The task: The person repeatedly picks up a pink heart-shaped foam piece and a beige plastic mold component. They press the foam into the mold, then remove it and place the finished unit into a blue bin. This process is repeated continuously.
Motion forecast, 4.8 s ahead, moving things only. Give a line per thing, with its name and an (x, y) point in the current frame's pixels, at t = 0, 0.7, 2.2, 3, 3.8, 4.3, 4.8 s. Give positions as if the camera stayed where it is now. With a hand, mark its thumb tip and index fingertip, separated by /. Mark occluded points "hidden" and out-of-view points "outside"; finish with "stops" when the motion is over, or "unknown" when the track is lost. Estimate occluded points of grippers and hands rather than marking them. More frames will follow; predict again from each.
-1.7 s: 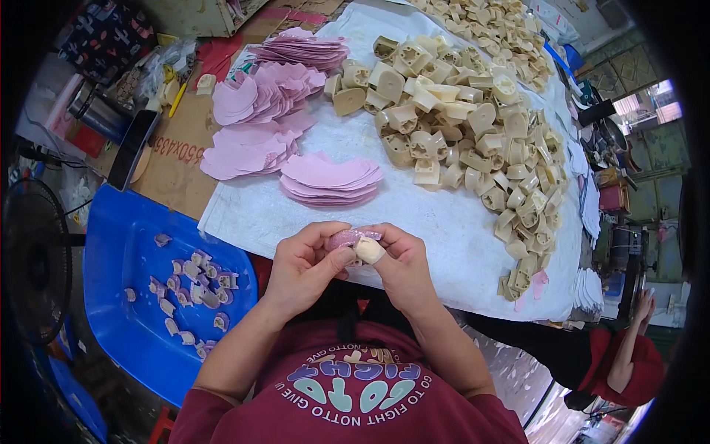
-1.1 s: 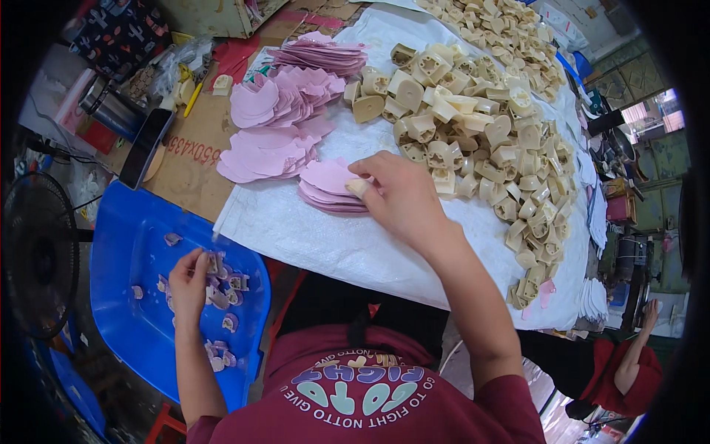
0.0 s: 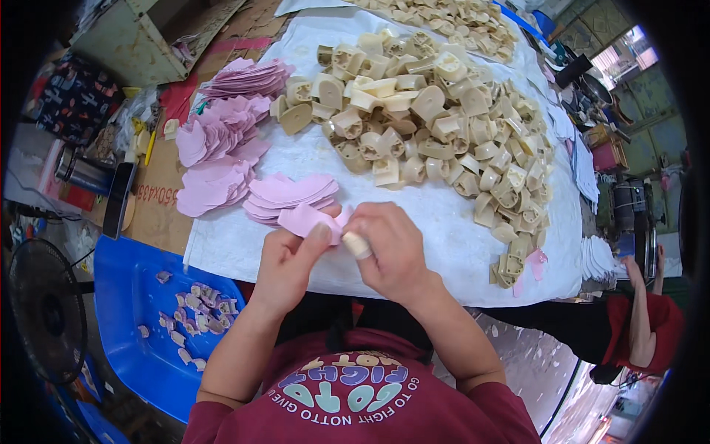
pink glitter cover piece: (312, 222) (378, 187) (342, 193) (356, 215) (361, 240) (359, 245) (371, 262)
beige plastic heel block: hidden (433, 227) (439, 244) (342, 270) (382, 273) (376, 261) (383, 271)
tan plastic heel block: hidden (414, 214) (520, 255) (496, 240) stops
left hand: (328, 233)/(336, 218) (361, 182)/(376, 168) (319, 200)/(344, 186) (328, 214)/(354, 201) (350, 241)/(376, 228) (358, 248)/(370, 240) (359, 259)/(372, 261)
right hand: (356, 235)/(358, 221) (428, 237)/(440, 217) (497, 262)/(518, 241) (344, 292)/(344, 256) (390, 281)/(402, 262) (396, 280)/(398, 255) (402, 283)/(398, 263)

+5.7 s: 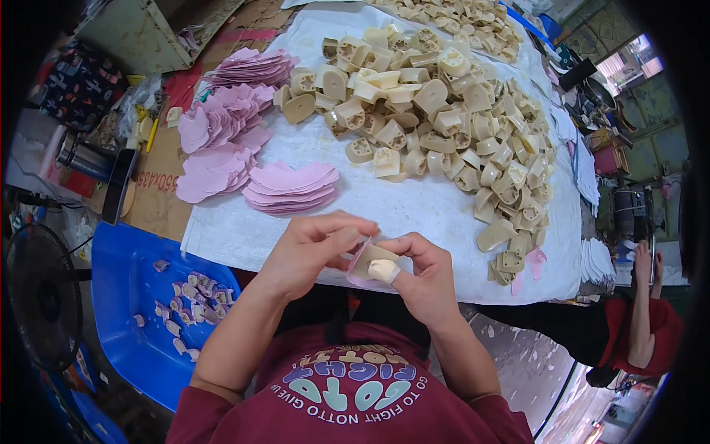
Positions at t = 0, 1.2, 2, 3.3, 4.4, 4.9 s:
pink glitter cover piece: (358, 262) (394, 274) (390, 272) (382, 272) (359, 240) (360, 268)
beige plastic heel block: (374, 262) (378, 296) (377, 276) (374, 267) (360, 257) (357, 252)
left hand: (362, 246)/(374, 237) (358, 307)/(366, 301) (364, 290)/(367, 282) (372, 264)/(369, 254) (342, 245)/(360, 211) (344, 221)/(347, 196)
right hand: (376, 268)/(377, 253) (420, 285)/(405, 260) (405, 263)/(387, 252) (394, 268)/(385, 250) (379, 254)/(369, 221) (369, 241)/(354, 221)

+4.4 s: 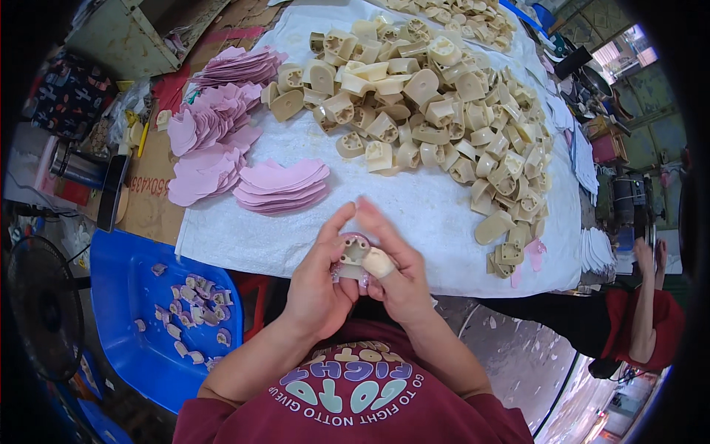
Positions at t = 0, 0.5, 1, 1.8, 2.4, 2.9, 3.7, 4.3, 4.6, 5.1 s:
pink glitter cover piece: (352, 238) (354, 266) (344, 237) (365, 277) (375, 258) (370, 232) (364, 232) (188, 284) hidden hidden
beige plastic heel block: (353, 255) (350, 249) (355, 247) (365, 270) (374, 268) (370, 245) (364, 242) (188, 287) hidden hidden
pink glitter cover piece: (282, 175) (282, 175) (282, 175) (282, 175) (282, 175) (282, 175) (282, 175) (265, 175) (269, 178) (386, 134)
left hand: (334, 243)/(353, 207) (336, 219)/(339, 192) (354, 240)/(343, 191) (349, 281)/(375, 230) (366, 280)/(362, 249) (376, 257)/(353, 232) (368, 254)/(354, 227) (195, 292)/(178, 277) (208, 263)/(178, 241) (294, 224)/(276, 192)
right hand: (373, 251)/(362, 217) (362, 238)/(346, 218) (358, 264)/(354, 221) (379, 255)/(368, 253) (394, 253)/(378, 244) (393, 229)/(373, 220) (365, 246)/(363, 216) (294, 177)/(290, 163) (292, 181)/(293, 178) (401, 156)/(398, 146)

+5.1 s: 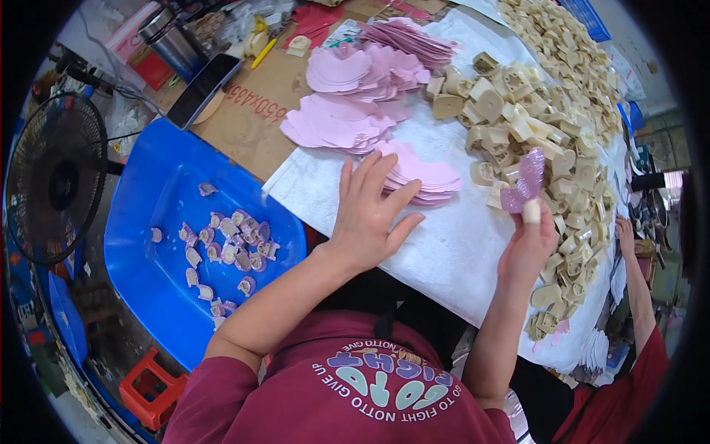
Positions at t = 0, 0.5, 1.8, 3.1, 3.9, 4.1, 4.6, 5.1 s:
pink glitter cover piece: (525, 183) (464, 221) (529, 217) (496, 161) (486, 202) (484, 215) (499, 258) (500, 255)
cream plastic heel block: hidden hidden (505, 260) (491, 201) (470, 275) (462, 283) (492, 292) (499, 281)
left hand: (412, 219)/(416, 182) (454, 210)/(463, 203) (527, 210)/(531, 205) (475, 151)/(495, 174) (483, 193)/(484, 180) (479, 206)/(484, 199) (491, 259)/(506, 244) (495, 258)/(505, 247)
right hand: (525, 206)/(527, 197) (555, 162)/(578, 139) (502, 264)/(518, 254) (513, 226)/(540, 198) (464, 283)/(487, 247) (460, 297)/(474, 267) (491, 299)/(514, 292) (496, 294)/(519, 283)

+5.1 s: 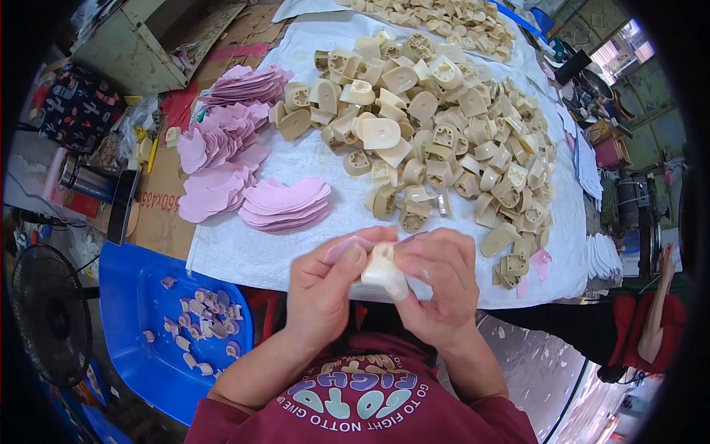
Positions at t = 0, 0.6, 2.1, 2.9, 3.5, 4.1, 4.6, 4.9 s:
pink glitter cover piece: (361, 244) (384, 251) (374, 287) (400, 282) (391, 267) (378, 277) (372, 286) (374, 241)
cream plastic heel block: (382, 268) (382, 264) (385, 267) (384, 301) (378, 261) (380, 278) (370, 274) (380, 247)
left hand: (357, 249)/(377, 231) (373, 267)/(373, 251) (372, 261)/(374, 258) (363, 315)/(371, 310) (370, 277)/(375, 269) (380, 269)/(375, 260) (370, 271)/(366, 264) (362, 256)/(380, 236)
right hand: (397, 278)/(402, 261) (395, 277)/(392, 257) (381, 273)/(385, 262) (422, 290)/(407, 266) (388, 283)/(394, 258) (392, 274)/(392, 262) (387, 275)/(384, 264) (395, 259)/(399, 246)

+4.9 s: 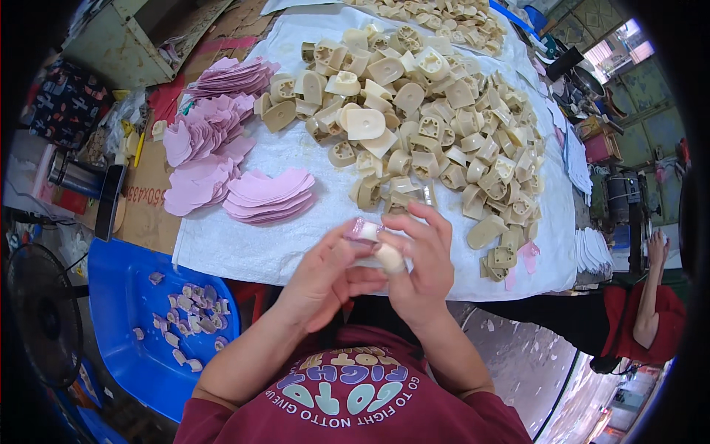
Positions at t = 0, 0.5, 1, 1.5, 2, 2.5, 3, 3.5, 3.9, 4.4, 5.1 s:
pink glitter cover piece: (358, 231) (344, 238) (351, 240) (354, 252) (360, 255) (350, 273) (366, 247) (360, 231) (358, 231) (365, 242) (355, 250)
cream plastic heel block: (365, 238) (344, 256) (352, 249) (364, 252) (362, 256) (357, 267) (366, 258) (362, 244) (358, 243) (365, 252) (362, 253)
left hand: (347, 246)/(365, 226) (320, 234)/(339, 201) (342, 227)/(345, 193) (342, 254)/(343, 198) (360, 280)/(333, 188) (347, 281)/(356, 246) (372, 270)/(357, 239) (368, 261)/(348, 232) (365, 259)/(349, 231) (355, 257)/(361, 214) (360, 266)/(358, 246)
right hand: (381, 249)/(385, 236) (358, 260)/(346, 227) (349, 260)/(345, 222) (364, 265)/(355, 221) (381, 239)/(361, 217) (375, 259)/(364, 245) (385, 246)/(369, 232) (389, 229)/(367, 222) (371, 243)/(362, 215) (377, 252)/(360, 265) (400, 233)/(387, 243)

